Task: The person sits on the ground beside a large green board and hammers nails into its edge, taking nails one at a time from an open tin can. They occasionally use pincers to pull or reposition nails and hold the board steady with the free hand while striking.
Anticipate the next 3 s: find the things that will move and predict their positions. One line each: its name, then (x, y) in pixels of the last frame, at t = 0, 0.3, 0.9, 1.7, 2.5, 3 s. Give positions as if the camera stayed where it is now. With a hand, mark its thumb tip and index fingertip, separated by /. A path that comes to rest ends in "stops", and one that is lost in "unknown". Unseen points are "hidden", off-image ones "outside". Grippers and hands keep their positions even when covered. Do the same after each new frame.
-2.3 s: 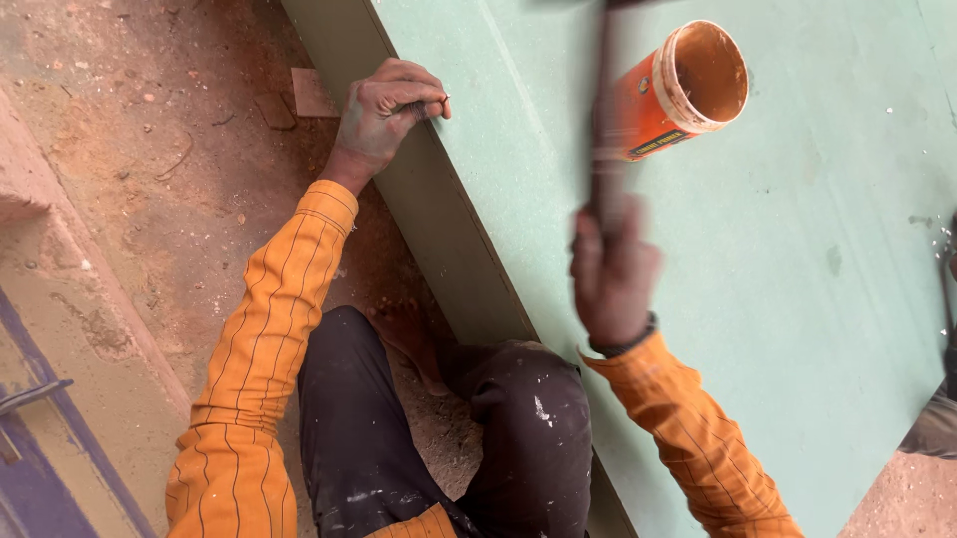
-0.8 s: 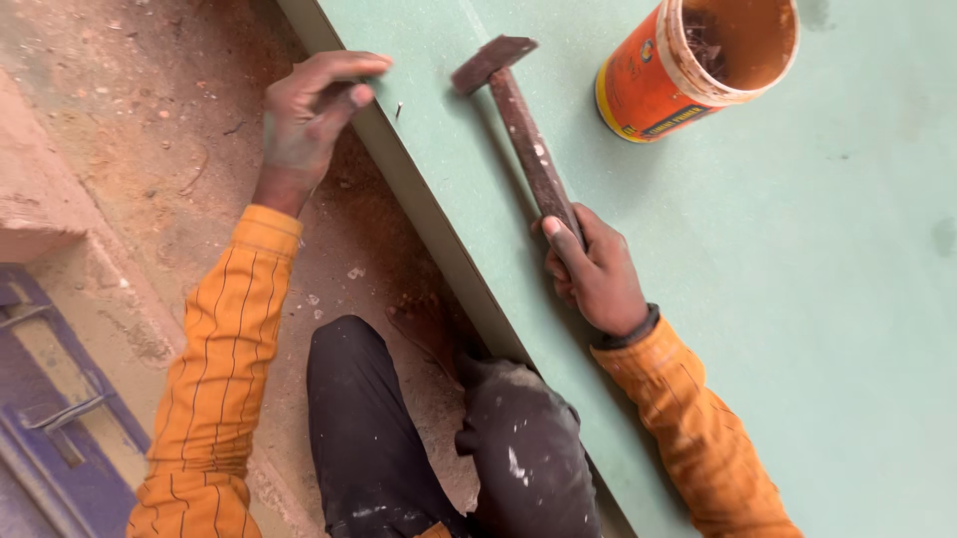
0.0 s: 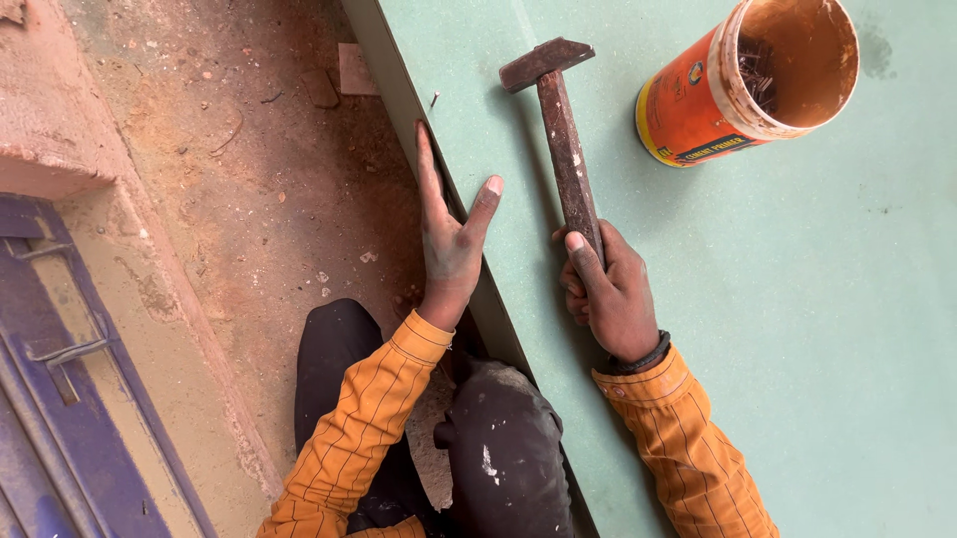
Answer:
hammer with wooden handle: (565, 149) (574, 140) (597, 101) (586, 108) (684, 158) (615, 278)
left hand: (499, 182)/(422, 128) (523, 182)/(418, 118) (532, 186)/(422, 114) (535, 194)/(428, 113) (436, 143)/(431, 107) (516, 26)/outside
right hand: (575, 235)/(559, 242) (576, 241)/(574, 226) (604, 234)/(622, 203) (607, 222)/(628, 217) (643, 264)/(637, 257) (593, 326)/(600, 325)

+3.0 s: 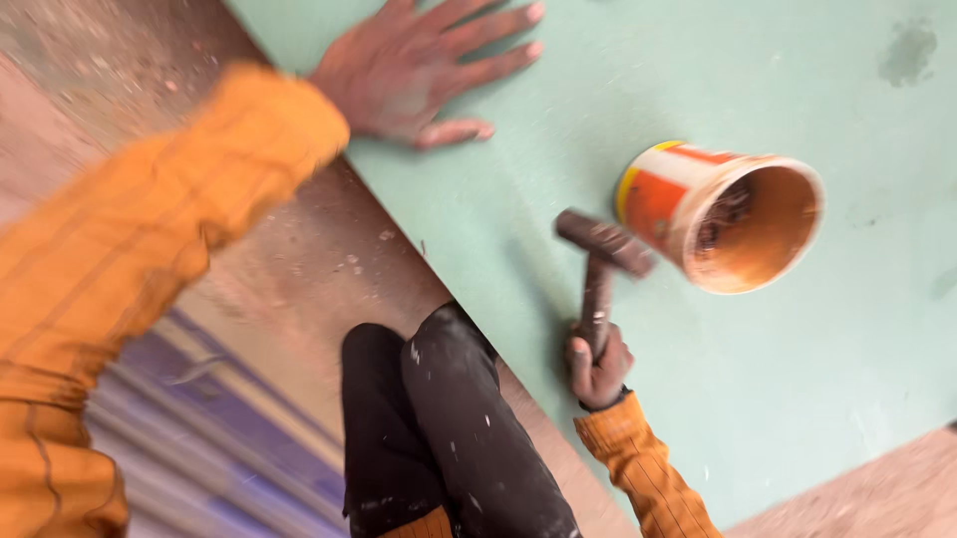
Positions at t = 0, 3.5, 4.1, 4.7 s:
hammer with wooden handle: (598, 287) (204, 227) (178, 266) outside
right hand: (577, 338)/(585, 327) (102, 182)/(96, 142) (136, 199)/(137, 221) (78, 333)/(104, 349)

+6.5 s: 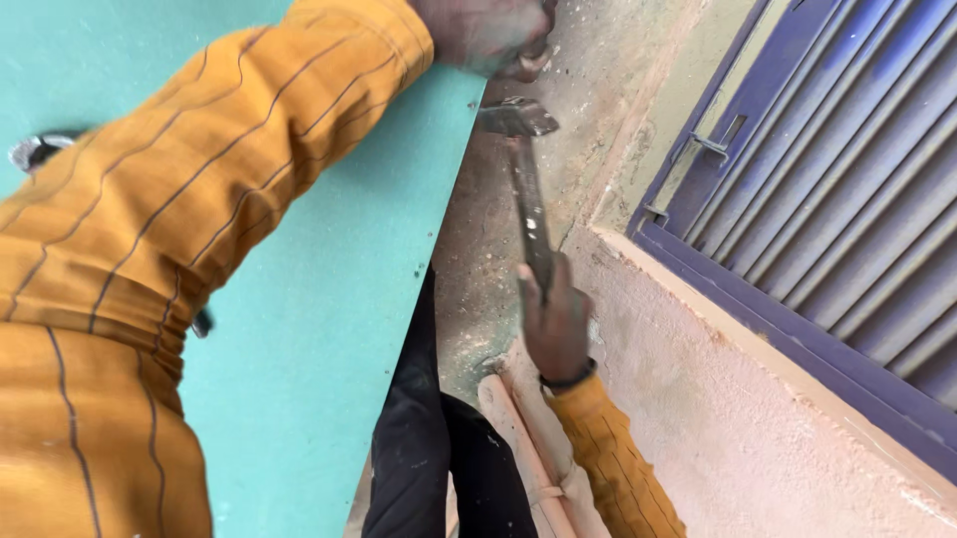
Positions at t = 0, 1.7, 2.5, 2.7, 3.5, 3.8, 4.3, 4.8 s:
hammer with wooden handle: (526, 202) (731, 66) outside outside outside outside outside outside
small steel nail: hidden hidden hidden hidden hidden hidden outside (430, 1)
left hand: (560, 81)/(530, 64) outside (455, 111)/(454, 23) outside outside outside outside/(169, 1) outside/(407, 15)
right hand: (537, 279)/(544, 268) (651, 190)/(641, 181) outside outside unknown

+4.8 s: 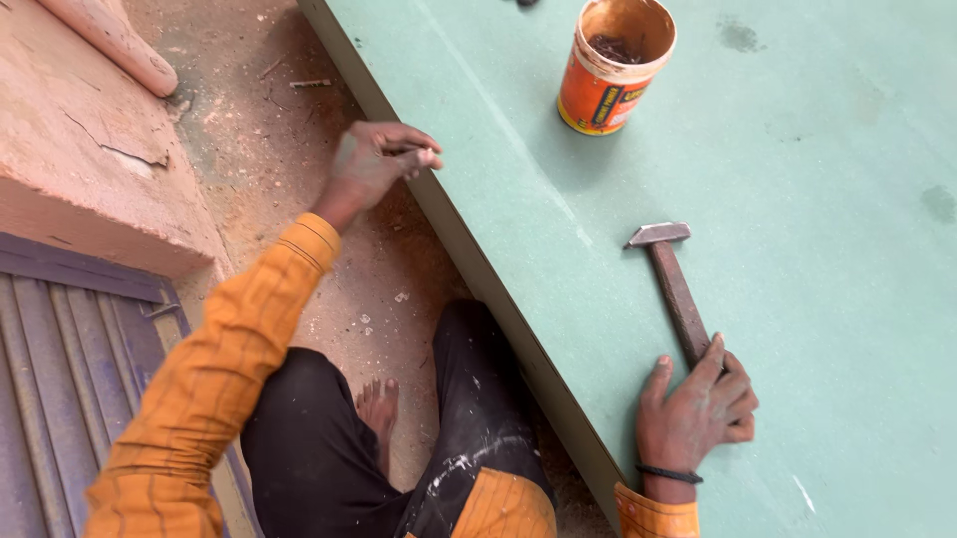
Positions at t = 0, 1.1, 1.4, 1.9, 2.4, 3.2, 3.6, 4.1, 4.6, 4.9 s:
hammer with wooden handle: (676, 296) (695, 303) (688, 305) (553, 309) (536, 218) (614, 199) (563, 199) (612, 196) (659, 200) (590, 205)
small steel nail: (434, 155) (474, 188) (471, 189) (476, 191) (477, 197) (473, 201) (476, 201) (475, 203) (478, 205) (481, 211)
left hand: (431, 152)/(438, 145) (477, 200)/(476, 196) (477, 201)/(477, 196) (479, 200)/(480, 195) (479, 202)/(478, 200) (471, 201)/(473, 198) (471, 205)/(473, 202) (475, 209)/(474, 204) (479, 212)/(480, 205) (482, 213)/(480, 213)
right hand: (661, 365)/(719, 341) (686, 367)/(730, 345) (697, 367)/(709, 356) (573, 379)/(561, 357) (549, 306)/(563, 295) (577, 303)/(591, 296) (572, 299)/(588, 289) (591, 302)/(604, 293) (599, 303)/(624, 287) (577, 305)/(593, 299)

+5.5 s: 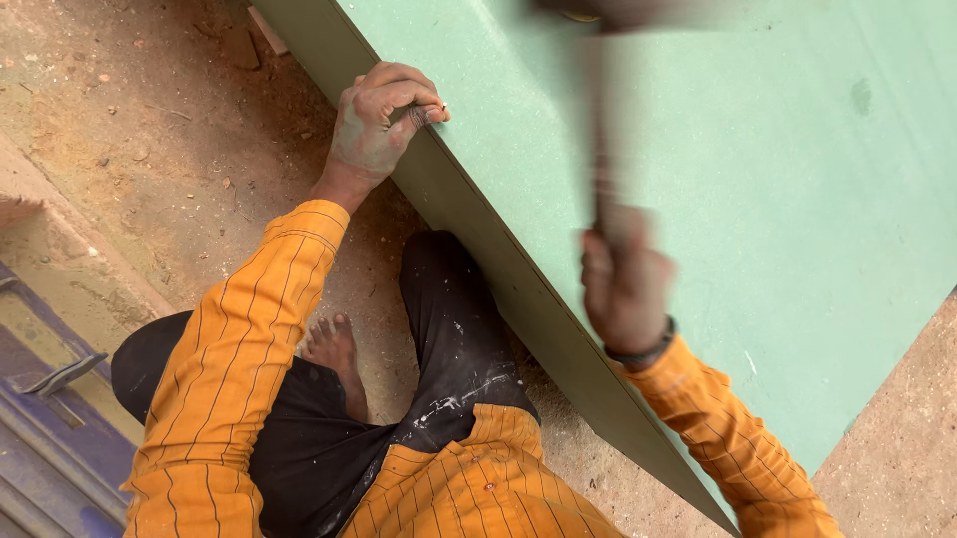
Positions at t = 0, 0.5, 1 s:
hammer with wooden handle: (606, 127) (518, 143) (557, 125)
small steel nail: (443, 108) (442, 107) (425, 95)
left hand: (446, 108)/(437, 110) (438, 105)/(434, 104) (421, 104)/(419, 98)
right hand: (581, 234)/(596, 221) (561, 235)/(583, 217) (566, 172)/(551, 194)

